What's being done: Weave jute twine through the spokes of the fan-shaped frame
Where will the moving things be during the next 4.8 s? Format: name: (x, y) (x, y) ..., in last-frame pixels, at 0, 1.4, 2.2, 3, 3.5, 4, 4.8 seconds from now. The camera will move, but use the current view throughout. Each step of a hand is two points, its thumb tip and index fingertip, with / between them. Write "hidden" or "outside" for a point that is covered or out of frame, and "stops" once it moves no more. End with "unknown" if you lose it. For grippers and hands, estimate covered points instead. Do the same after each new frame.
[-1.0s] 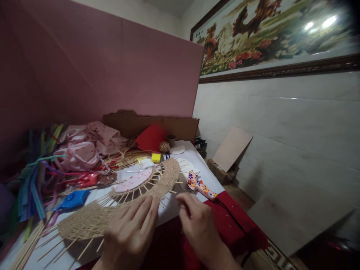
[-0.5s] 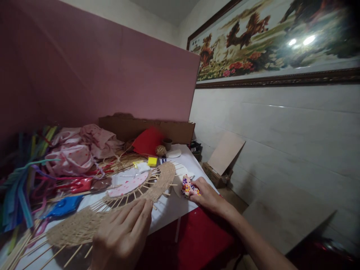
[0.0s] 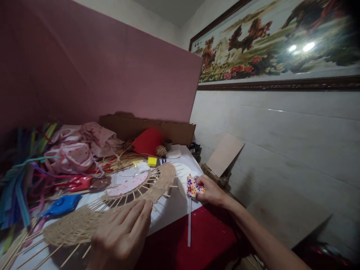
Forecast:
floral hot glue gun: (193, 187) (194, 185) (198, 184) (205, 174) (219, 169) (199, 189) (167, 214)
white semicircular paper piece: (182, 184) (182, 184) (182, 184) (193, 179) (191, 182) stops
left hand: (143, 218)/(152, 205) (143, 222)/(153, 208) (172, 233)/(164, 219) (192, 198)/(190, 202) (184, 187)/(184, 190) (152, 239)/(159, 232) (156, 247)/(160, 221)
right hand: (199, 195)/(197, 186) (203, 190)/(199, 184) (206, 190)/(201, 184) (209, 181)/(206, 176) (219, 174)/(214, 173) (192, 200)/(191, 203) (168, 221)/(168, 220)

